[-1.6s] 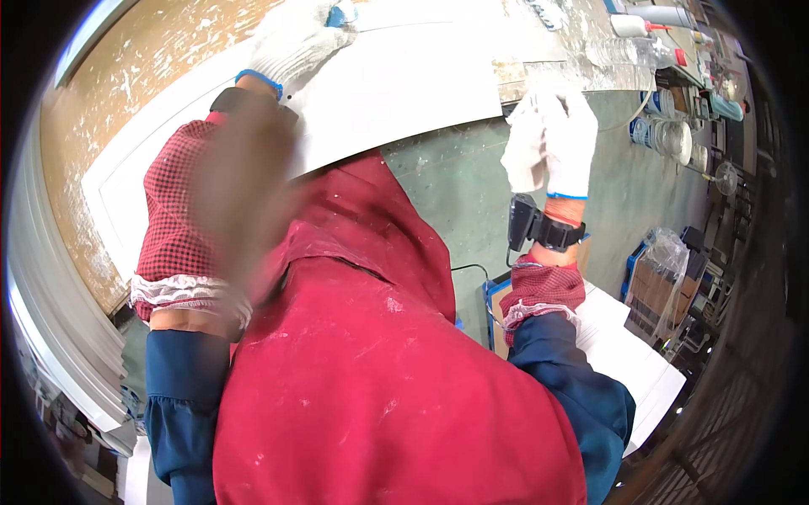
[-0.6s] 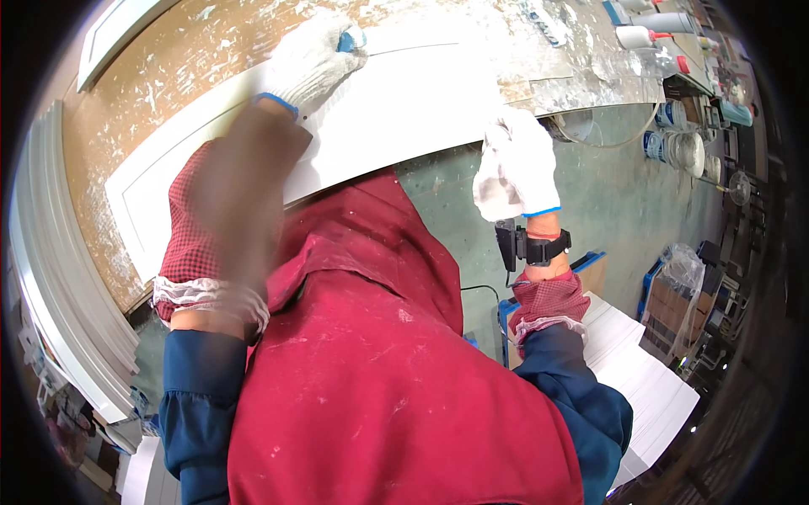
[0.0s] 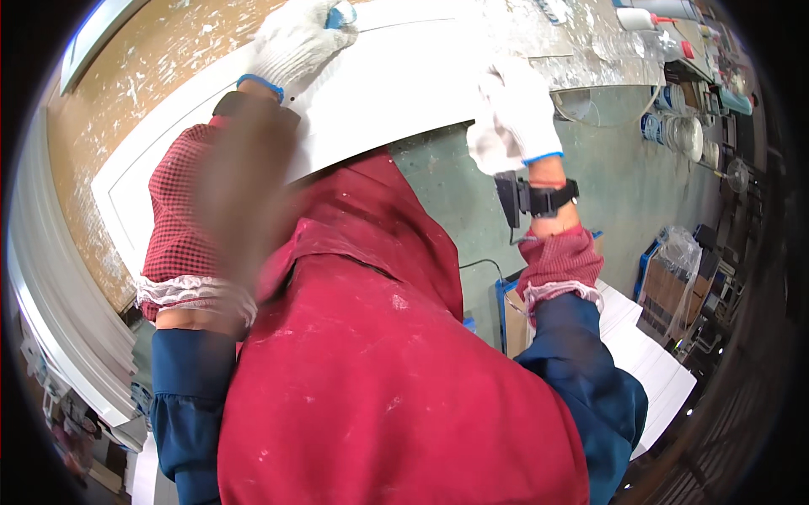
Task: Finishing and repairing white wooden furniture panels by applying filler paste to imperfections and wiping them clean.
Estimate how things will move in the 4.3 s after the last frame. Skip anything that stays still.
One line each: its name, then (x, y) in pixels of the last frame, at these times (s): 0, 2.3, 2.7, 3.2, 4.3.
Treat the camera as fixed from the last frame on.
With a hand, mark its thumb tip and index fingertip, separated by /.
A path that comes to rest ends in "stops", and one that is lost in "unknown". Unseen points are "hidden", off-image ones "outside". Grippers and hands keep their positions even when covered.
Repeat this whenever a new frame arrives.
white wooden panel with two holes: (301, 109) (204, 113) (189, 128) stops
off-white wiping cloth: (488, 136) (188, 187) (182, 194) (185, 199) (218, 217)
left hand: (350, 34)/(345, 30) (228, 139)/(211, 101) (161, 190)/(156, 154) (161, 197)/(156, 162) (171, 188)/(165, 173)
right hand: (484, 87)/(488, 74) (128, 172)/(129, 150) (132, 186)/(137, 172) (138, 189)/(137, 184) (164, 200)/(165, 184)

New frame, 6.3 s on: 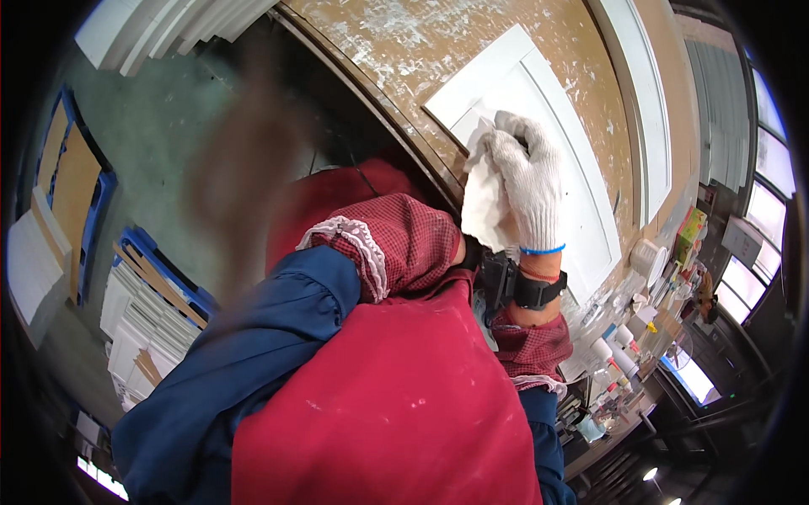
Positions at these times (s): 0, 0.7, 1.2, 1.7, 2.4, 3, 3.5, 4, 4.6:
white wooden panel with two holes: (544, 170) (544, 170) (544, 170) (544, 170) (526, 182) (532, 189) (504, 164) (523, 183) (520, 183)
off-white wiping cloth: (483, 192) (442, 190) (477, 248) (533, 334) (617, 257) stops
small blue filler tube: hidden hidden hidden (453, 217) (475, 240) (491, 258) (480, 248) (522, 249) (536, 317)
left hand: (515, 161)/(521, 146) (492, 128)/(477, 130) (523, 201)/(538, 191) (462, 208)/(472, 205) (464, 175)/(459, 171) (495, 250)/(508, 249) (489, 247)/(496, 241) (526, 249)/(543, 224) (499, 257)/(547, 246)
right hand: (495, 139)/(494, 128) (460, 130)/(461, 121) (526, 203)/(520, 192) (570, 332)/(570, 328) (600, 283)/(620, 279) (559, 270)/(581, 259) (570, 254)/(594, 246) (516, 274)/(528, 247) (532, 313)/(538, 302)

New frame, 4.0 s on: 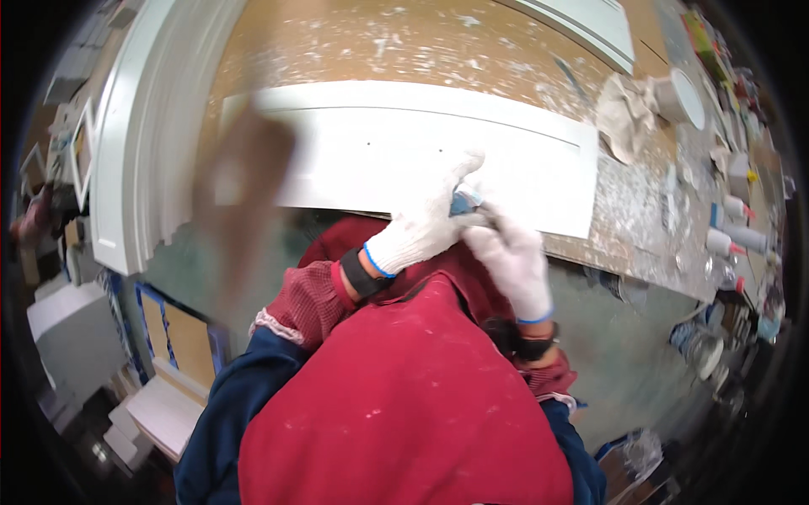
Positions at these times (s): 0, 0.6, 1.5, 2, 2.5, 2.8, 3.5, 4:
white wooden panel with two holes: (404, 150) (408, 151) (399, 152) (399, 152) (399, 152) (399, 152) (399, 152) (375, 150)
small blue filler tube: (463, 202) (567, 252) (583, 221) (583, 221) (582, 226) (582, 231) (587, 266) (534, 213)
left hand: (471, 198)/(468, 161) (463, 224)/(485, 177) (466, 227)/(475, 193) (466, 229)/(478, 193) (463, 229)/(477, 193) (462, 229)/(477, 193) (420, 227)/(423, 189) (426, 217)/(422, 188)
right hand: (468, 231)/(472, 194) (556, 252)/(560, 235) (574, 223)/(584, 209) (572, 222)/(581, 210) (571, 227)/(580, 212) (571, 231)/(580, 219) (579, 264)/(586, 251) (530, 218)/(533, 191)

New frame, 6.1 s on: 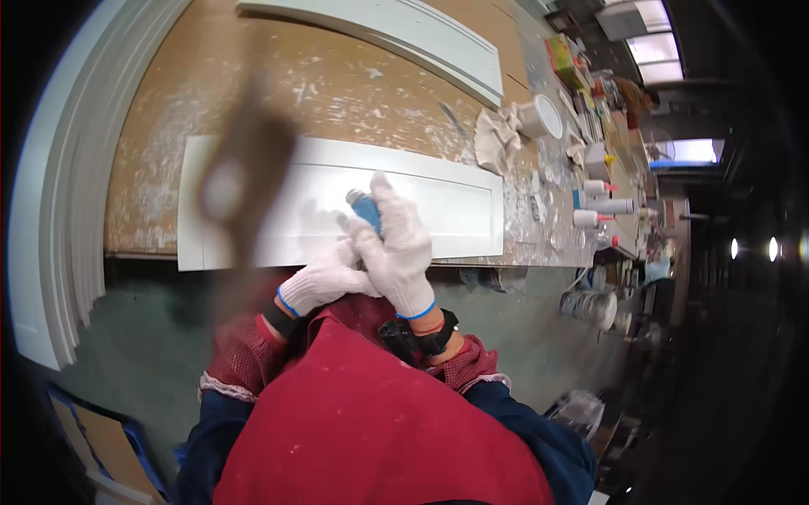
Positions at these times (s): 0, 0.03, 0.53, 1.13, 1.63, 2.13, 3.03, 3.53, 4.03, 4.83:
white wooden panel with two holes: (341, 208) (346, 207) (380, 200) (393, 206) (381, 206) stops
off-white wiping cloth: (497, 139) (497, 139) (497, 139) (512, 142) (499, 271) (476, 260) (453, 269) (459, 265) (460, 268) (521, 267)
small blue filler tube: (364, 208) (365, 211) (376, 214) (423, 172) (426, 167) (427, 167) (425, 166) stops
left hand: (379, 289)/(390, 248) (378, 290)/(391, 248) (398, 225)/(397, 220) (423, 183)/(418, 167) (425, 181)/(421, 163) (426, 180)/(422, 162) (425, 179)/(421, 164) (425, 180)/(425, 160) (429, 183)/(424, 167) (425, 178)/(419, 167)
right hand: (357, 222)/(382, 178) (358, 225)/(383, 180) (404, 249)/(417, 197) (511, 155)/(517, 143) (508, 263)/(503, 261) (481, 241)/(487, 240) (456, 252)/(461, 248) (459, 258)/(470, 251) (458, 255)/(463, 249) (555, 247)/(553, 252)

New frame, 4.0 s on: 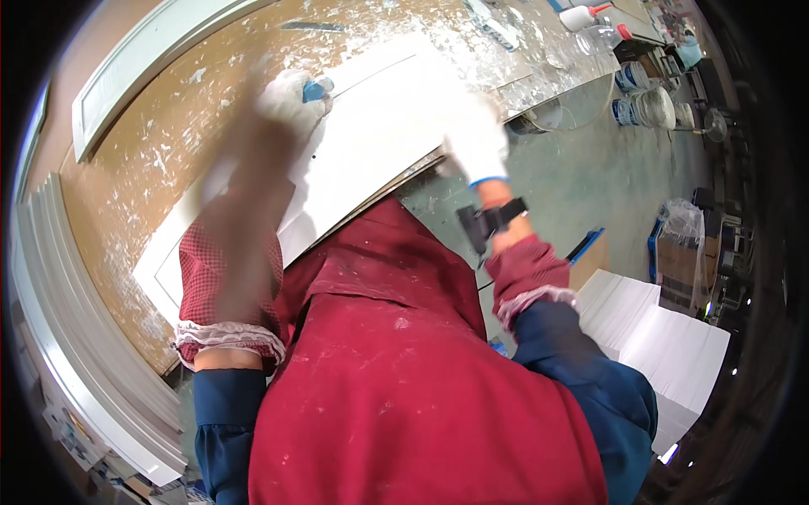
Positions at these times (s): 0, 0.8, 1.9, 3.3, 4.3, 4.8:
white wooden panel with two holes: (301, 168) (301, 168) (303, 157) (287, 183) (281, 185) (281, 190)
off-white wiping cloth: (455, 149) (520, 114) outside hidden hidden hidden
small blue filler tube: (316, 90) (309, 88) (315, 263) (333, 224) (309, 226) (353, 218)
left hand: (333, 103)/(319, 91) (324, 102)/(313, 96) (325, 255)/(323, 232) (340, 209)/(328, 201) (330, 215)/(318, 203) (353, 211)/(347, 189)
right hand: (439, 141)/(441, 129) (543, 71)/(548, 77) (452, 173)/(453, 153) (429, 123)/(435, 93) (474, 162)/(464, 157) (443, 130)/(451, 110)

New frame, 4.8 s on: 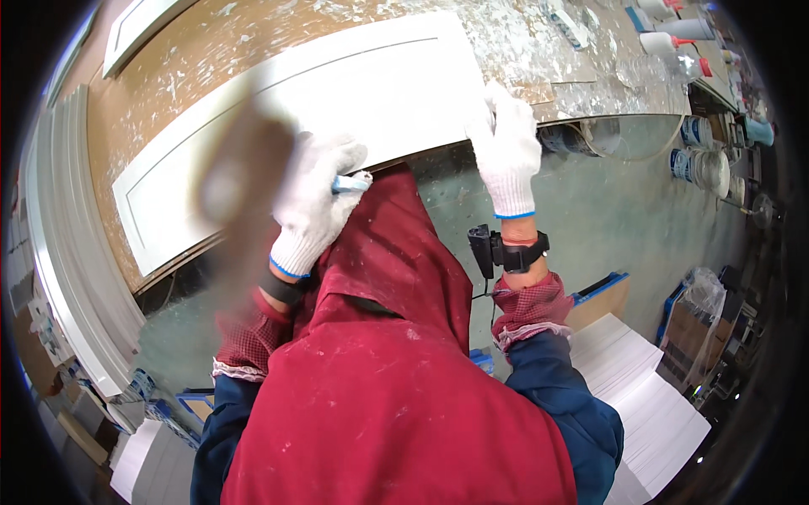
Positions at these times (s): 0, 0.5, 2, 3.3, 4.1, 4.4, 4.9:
white wooden panel with two holes: (284, 136) (279, 132) (261, 135) stops
small blue filler tube: (350, 183) (371, 185) (489, 161) (492, 111) (499, 120) stops
left hand: (353, 175)/(350, 149) (360, 176)/(360, 148) (422, 246)/(419, 193) unknown
right hand: (479, 111)/(494, 92) (470, 92)/(483, 81) (485, 178)/(498, 140) (490, 119)/(491, 91) (496, 127)/(503, 100) (495, 131)/(498, 103) (493, 131)/(496, 105)

